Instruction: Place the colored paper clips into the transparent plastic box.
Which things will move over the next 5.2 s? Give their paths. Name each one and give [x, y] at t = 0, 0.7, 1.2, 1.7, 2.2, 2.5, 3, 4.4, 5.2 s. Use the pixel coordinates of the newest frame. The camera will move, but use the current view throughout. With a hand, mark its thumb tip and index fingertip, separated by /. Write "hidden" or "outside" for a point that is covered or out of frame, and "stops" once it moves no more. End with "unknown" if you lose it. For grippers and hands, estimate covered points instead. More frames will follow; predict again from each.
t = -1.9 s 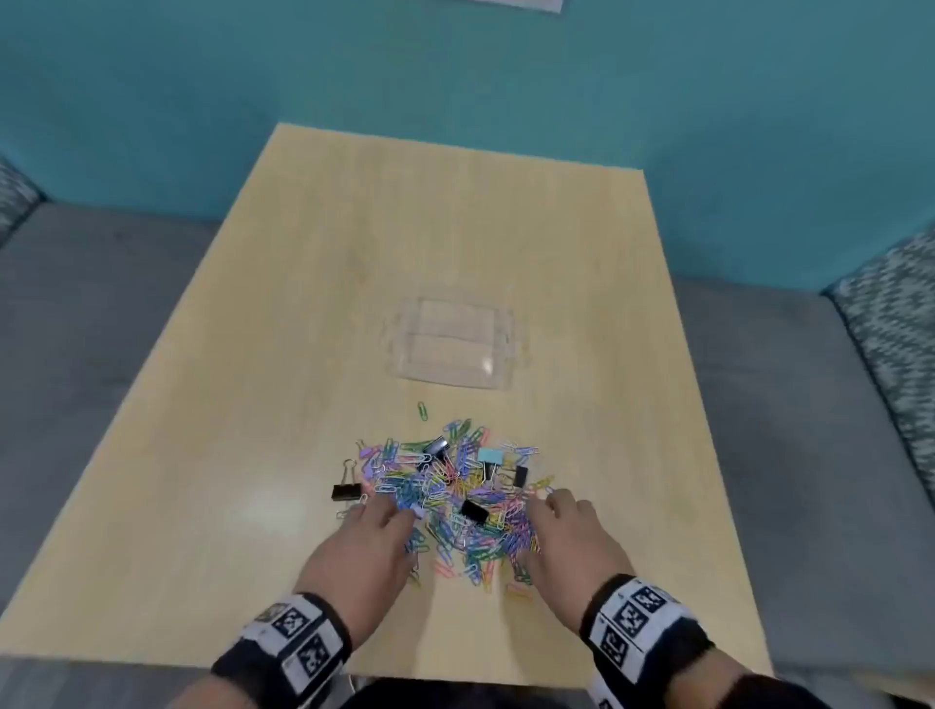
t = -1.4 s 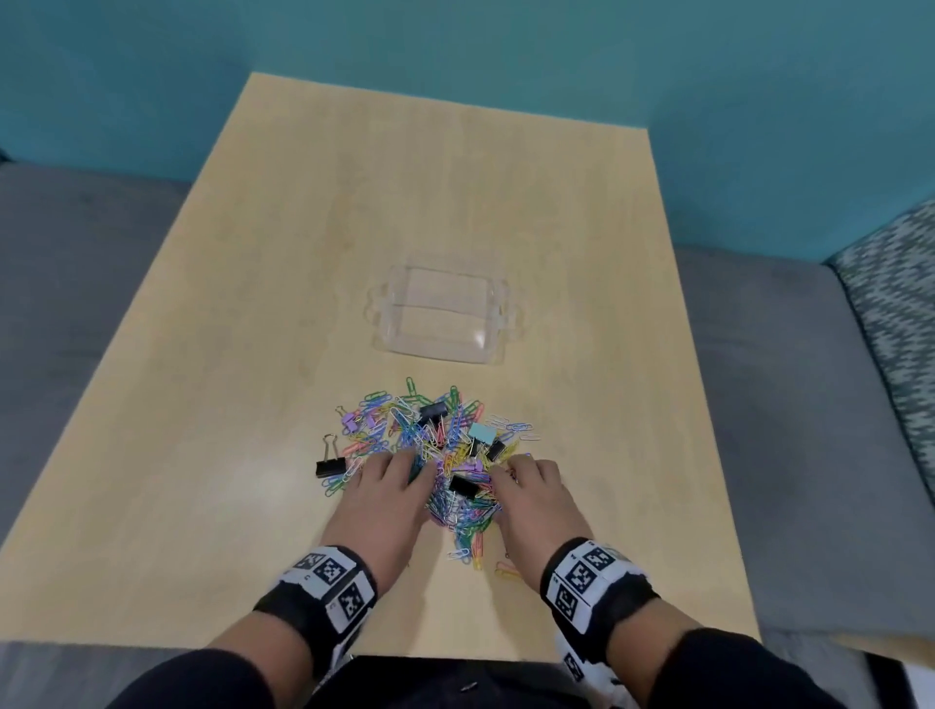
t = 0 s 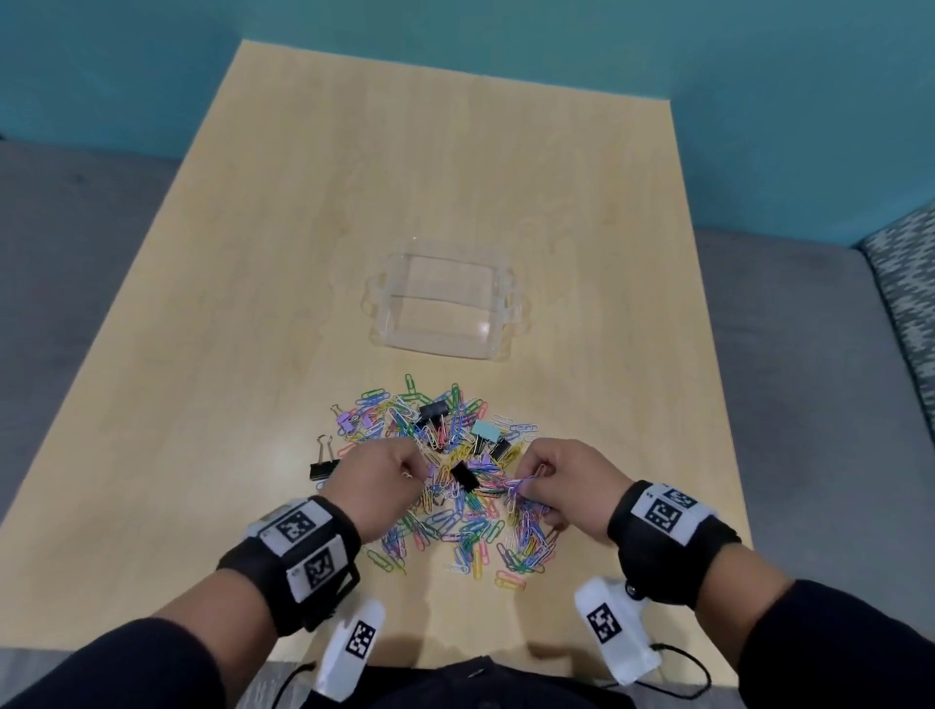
bunch of colored paper clips: [514, 482] [450, 319] [450, 319] [450, 319] [450, 319] [450, 319] [450, 319] hidden hidden
bunch of colored paper clips: hidden hidden hidden hidden hidden [505, 497] [497, 468] hidden hidden
left hand: [412, 480]/[422, 484] [409, 295]/[422, 284] [359, 588]/[362, 545] [419, 571]/[438, 520] [390, 578]/[427, 555] [393, 548]/[409, 545] [391, 489]/[401, 481] [425, 580]/[442, 507] [378, 570]/[400, 555]
right hand: [525, 490]/[524, 487] [482, 300]/[480, 292] [545, 561]/[546, 504] [482, 526]/[483, 480] [498, 505]/[492, 498] [499, 503]/[497, 503] [502, 483]/[501, 474] [479, 571]/[493, 479] [505, 528]/[495, 520]

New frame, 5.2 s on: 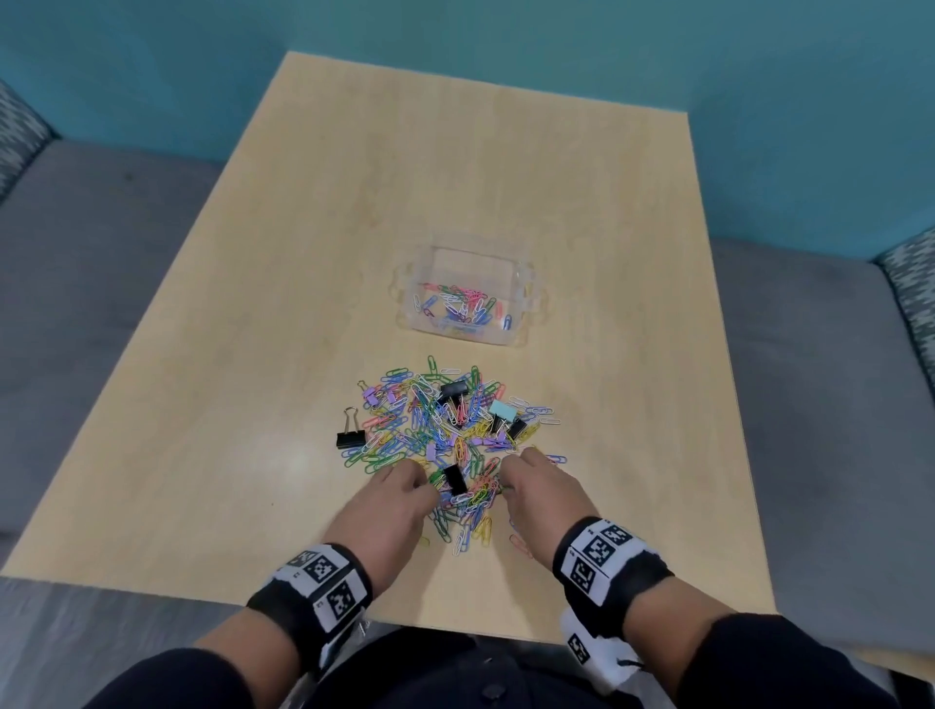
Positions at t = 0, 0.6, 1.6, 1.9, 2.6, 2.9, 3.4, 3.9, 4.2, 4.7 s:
left hand: [397, 535]/[418, 521] [418, 557]/[448, 521] [430, 426]/[422, 420] [444, 290]/[441, 284] [396, 402]/[417, 365] [400, 408]/[395, 389] [387, 482]/[392, 455] [404, 495]/[413, 427] [396, 481]/[402, 454] [387, 479]/[384, 471]
right hand: [519, 502]/[510, 493] [495, 497]/[490, 487] [512, 423]/[518, 418] [501, 294]/[511, 287] [492, 399]/[482, 375] [473, 449]/[474, 391] [507, 472]/[494, 452] [494, 545]/[506, 461] [486, 495]/[488, 440] [495, 495]/[507, 477]

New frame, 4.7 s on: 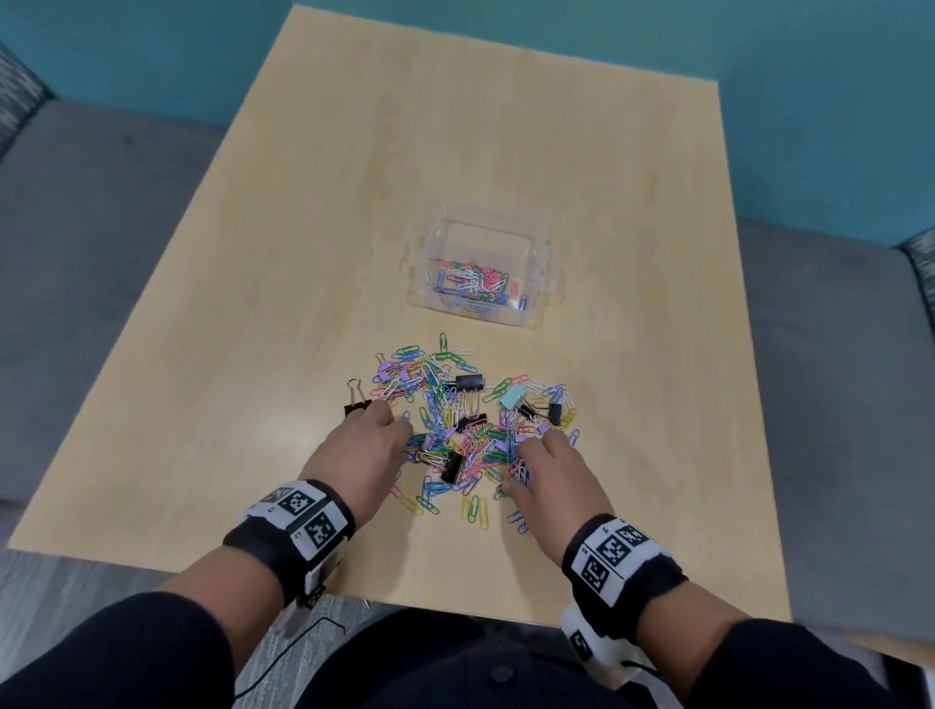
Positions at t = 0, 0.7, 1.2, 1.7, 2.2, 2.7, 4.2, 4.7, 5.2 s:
bunch of colored paper clips: [520, 471] [535, 455] [538, 337] hidden hidden hidden hidden hidden hidden
bunch of colored paper clips: hidden [391, 441] [404, 320] hidden hidden hidden hidden hidden hidden
bunch of colored paper clips: hidden hidden hidden hidden hidden hidden hidden [542, 436] [540, 321]
left hand: [397, 461]/[394, 452] [388, 446]/[394, 449] [396, 325]/[395, 319] [408, 278]/[425, 268] [394, 496]/[396, 455] [379, 517]/[379, 481] [400, 456]/[409, 462] [387, 453]/[397, 449] [421, 306]/[425, 300]
right hand: [507, 480]/[519, 461] [538, 467]/[541, 466] [545, 351]/[551, 342] [556, 285]/[547, 276] [601, 426]/[557, 370] [601, 492]/[573, 429] [544, 497]/[518, 471] [554, 443]/[548, 441] [548, 315]/[549, 308]

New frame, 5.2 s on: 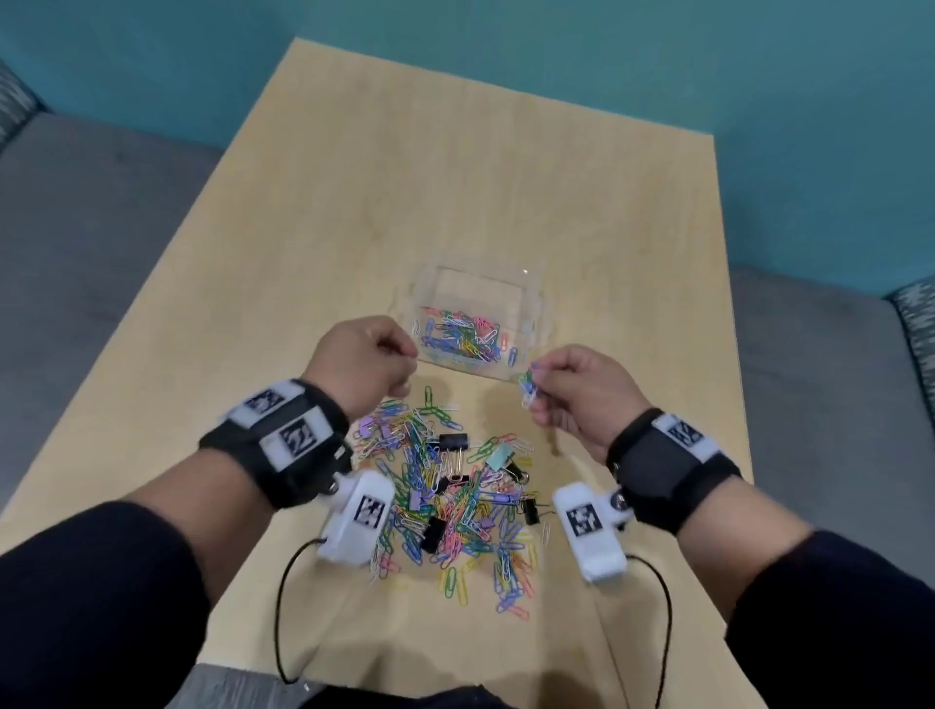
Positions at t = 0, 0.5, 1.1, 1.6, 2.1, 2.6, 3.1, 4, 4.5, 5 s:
bunch of colored paper clips: hidden hidden hidden [499, 537] [521, 535] [524, 513] [508, 341] hidden hidden hidden
left hand: [406, 368]/[410, 363] [369, 394]/[377, 387] [413, 564]/[399, 484] [385, 544]/[389, 515] [366, 527]/[372, 530] [358, 499]/[357, 497] [433, 331]/[433, 327] [403, 588]/[390, 508] [380, 580]/[374, 530] [363, 579]/[363, 524]
right hand: [537, 381]/[539, 375] [544, 421]/[538, 412] [483, 576]/[490, 494] [510, 552]/[506, 536] [533, 540]/[528, 546] [536, 526]/[538, 523] [514, 355]/[511, 348] [499, 586]/[510, 494] [521, 586]/[535, 545] [537, 599]/[543, 563]

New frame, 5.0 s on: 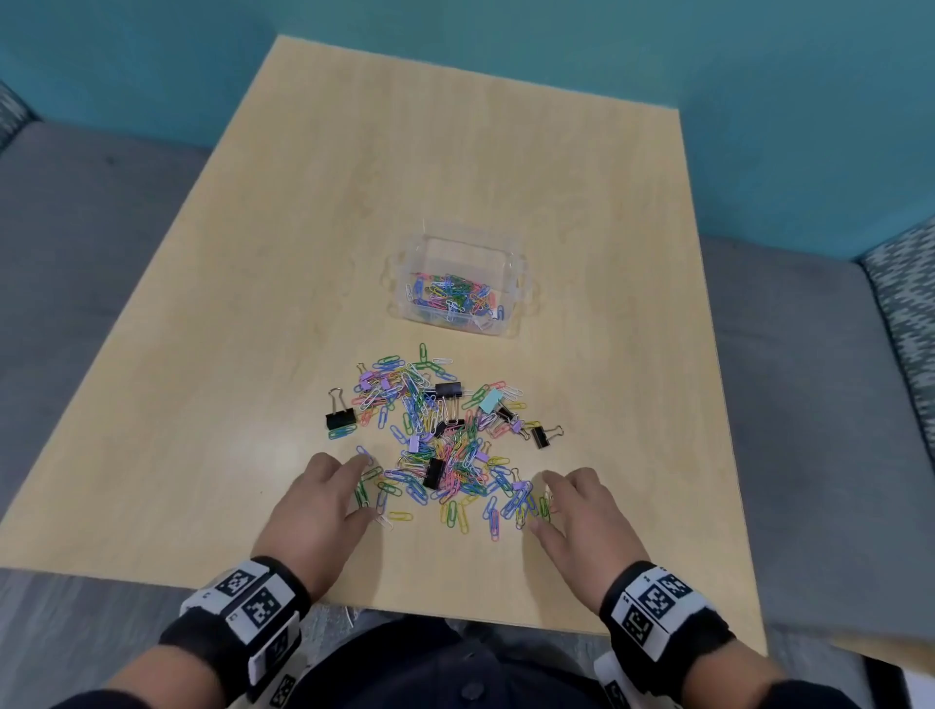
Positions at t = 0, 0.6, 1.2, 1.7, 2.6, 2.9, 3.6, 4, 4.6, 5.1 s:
bunch of colored paper clips: hidden hidden [490, 484] [525, 469] [485, 274] hidden hidden hidden hidden hidden
bunch of colored paper clips: hidden hidden [396, 474] [398, 470] [435, 266] hidden hidden hidden hidden hidden
left hand: [371, 511]/[369, 464] [402, 514]/[393, 479] [406, 477]/[392, 468] [388, 470]/[384, 476] [423, 278]/[428, 267] [368, 375]/[377, 371] [413, 492]/[403, 453] [406, 471]/[398, 459] [380, 479]/[387, 476] [382, 456]/[388, 436]
right hand: [532, 521]/[536, 491] [488, 531]/[494, 487] [500, 491]/[495, 481] [518, 475]/[513, 476] [486, 277]/[489, 269] [562, 372]/[551, 374] [479, 496]/[483, 446] [494, 468]/[499, 465] [526, 493]/[511, 479] [522, 468]/[508, 455]

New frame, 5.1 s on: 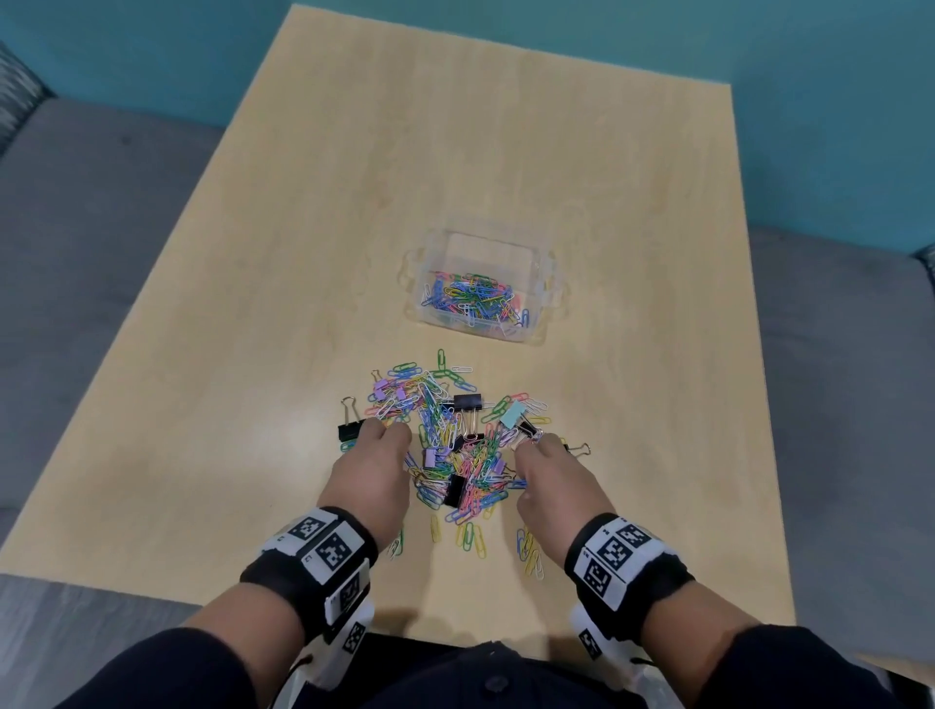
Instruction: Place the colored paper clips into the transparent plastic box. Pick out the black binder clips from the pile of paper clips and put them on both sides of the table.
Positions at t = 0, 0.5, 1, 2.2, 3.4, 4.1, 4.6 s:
black binder clip: [456, 491] [456, 491] [456, 491] [456, 491] hidden hidden [329, 469]
small black binder clip: [566, 455] [566, 455] [566, 455] [566, 455] [566, 455] [566, 455] [595, 462]
bunch of colored paper clips: hidden [518, 473] [547, 342] hidden hidden hidden hidden
left hand: [396, 472]/[403, 450] [386, 468]/[406, 450] [395, 368]/[406, 354] [396, 519]/[418, 477] [450, 524]/[447, 506] [434, 512]/[440, 514] [341, 482]/[340, 465]
right hand: [544, 491]/[530, 478] [546, 479]/[532, 469] [557, 363]/[551, 348] [551, 532]/[536, 495] [502, 552]/[494, 511] [594, 487]/[573, 462] [605, 473]/[604, 460]

